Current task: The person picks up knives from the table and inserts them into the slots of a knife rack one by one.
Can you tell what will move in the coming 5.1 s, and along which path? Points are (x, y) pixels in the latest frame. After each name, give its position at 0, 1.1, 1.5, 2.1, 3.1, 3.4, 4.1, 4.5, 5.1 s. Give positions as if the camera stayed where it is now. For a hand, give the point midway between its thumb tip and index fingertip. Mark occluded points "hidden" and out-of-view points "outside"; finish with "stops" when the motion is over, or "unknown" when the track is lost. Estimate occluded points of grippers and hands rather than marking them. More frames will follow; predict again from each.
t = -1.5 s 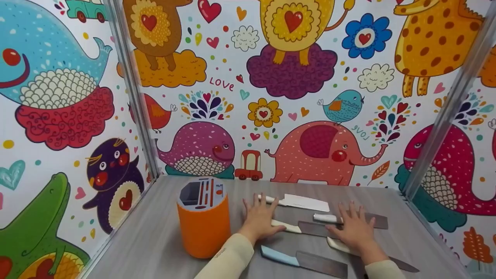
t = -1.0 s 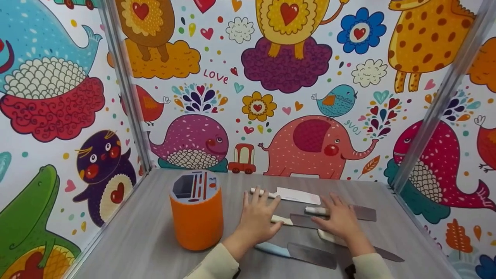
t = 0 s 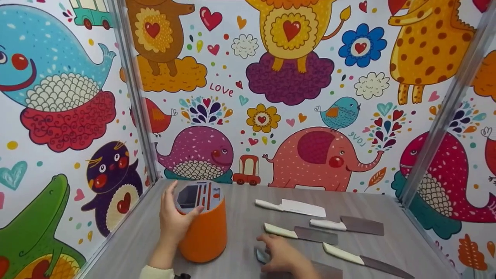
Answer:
light-blue-handled cleaver: (295, 265) (294, 264) (295, 264) (281, 240) (283, 230) (284, 228) (271, 231) (269, 232) (265, 226)
left hand: (190, 197) (192, 204) (193, 204) (193, 204) (228, 206) (256, 196) (275, 207) (274, 209) (269, 203)
right hand: (258, 258) (272, 266) (276, 265) (272, 238) (279, 218) (279, 215) (268, 220) (266, 221) (272, 218)

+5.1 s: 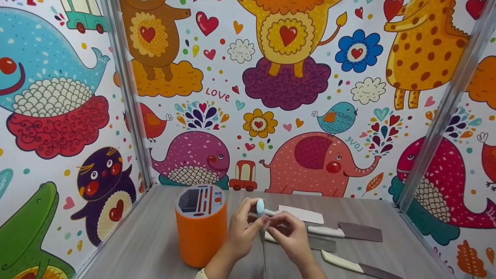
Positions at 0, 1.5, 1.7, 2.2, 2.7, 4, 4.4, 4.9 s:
light-blue-handled cleaver: (263, 238) (204, 172) (197, 167) (193, 166) (194, 167) (199, 187) (200, 183) (200, 183)
left hand: (266, 211) (197, 139) (191, 135) (190, 135) (192, 140) (198, 167) (182, 192) (182, 211)
right hand: (269, 226) (219, 232) stops

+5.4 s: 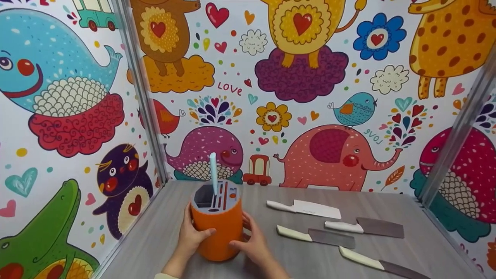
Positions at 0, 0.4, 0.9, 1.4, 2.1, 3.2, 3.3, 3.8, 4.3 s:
cream-handled pointed chef's knife: (384, 266) (384, 266) (384, 266) (384, 266) (385, 268) (356, 239) (348, 232) (324, 222) (314, 222)
left hand: (204, 213) (205, 215) (205, 215) (205, 214) (204, 213) (205, 213) (205, 213) (205, 213) (202, 202)
right hand: (235, 226) (238, 228) (274, 219) (332, 242) (360, 264) (341, 229) (338, 223) (324, 211) (314, 210)

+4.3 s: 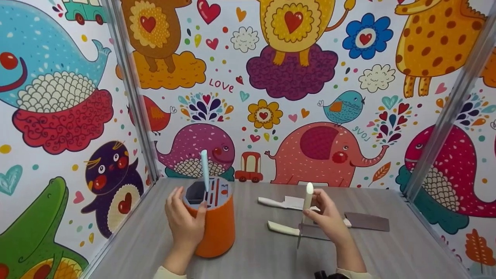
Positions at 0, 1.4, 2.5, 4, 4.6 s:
cream-handled pointed chef's knife: (304, 216) (272, 226) (241, 180) (206, 161) (212, 172)
left hand: (194, 198) (278, 204) (247, 159) (207, 135) (214, 159)
right hand: (304, 205) (270, 214) (252, 214) (227, 221) (227, 221)

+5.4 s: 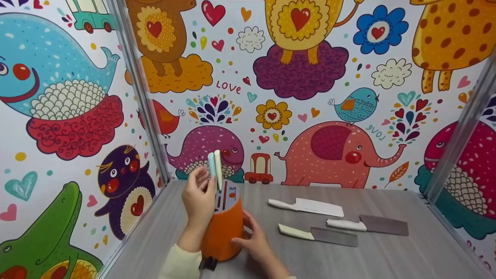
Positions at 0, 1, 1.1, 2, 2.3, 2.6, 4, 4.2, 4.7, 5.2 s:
cream-handled narrow cleaver: (316, 234) (316, 234) (316, 234) (316, 235) (317, 235) (314, 236) (283, 222) (281, 223) (273, 224) (267, 225)
left hand: (209, 175) (206, 214) (206, 213) (205, 212) (206, 213) (206, 212) (195, 201) (199, 195) (264, 196) (275, 203)
right hand: (236, 225) (238, 225) (239, 224) (293, 238) (299, 237) (298, 238) (285, 215) (282, 216) (271, 216) (267, 218)

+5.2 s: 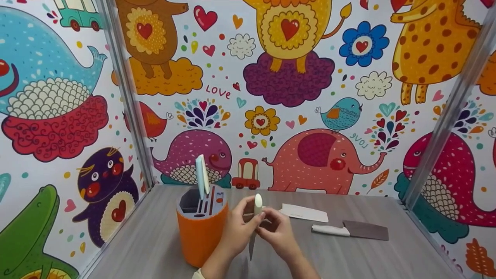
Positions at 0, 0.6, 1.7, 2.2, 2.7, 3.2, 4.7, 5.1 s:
cream-handled narrow cleaver: (254, 229) (256, 221) (215, 186) (197, 172) (192, 173) (193, 174) (200, 191) (200, 191)
left hand: (262, 207) (261, 203) (213, 154) (196, 146) (192, 145) (193, 149) (191, 192) (182, 215)
right hand: (254, 223) (266, 216) (225, 227) (222, 227) stops

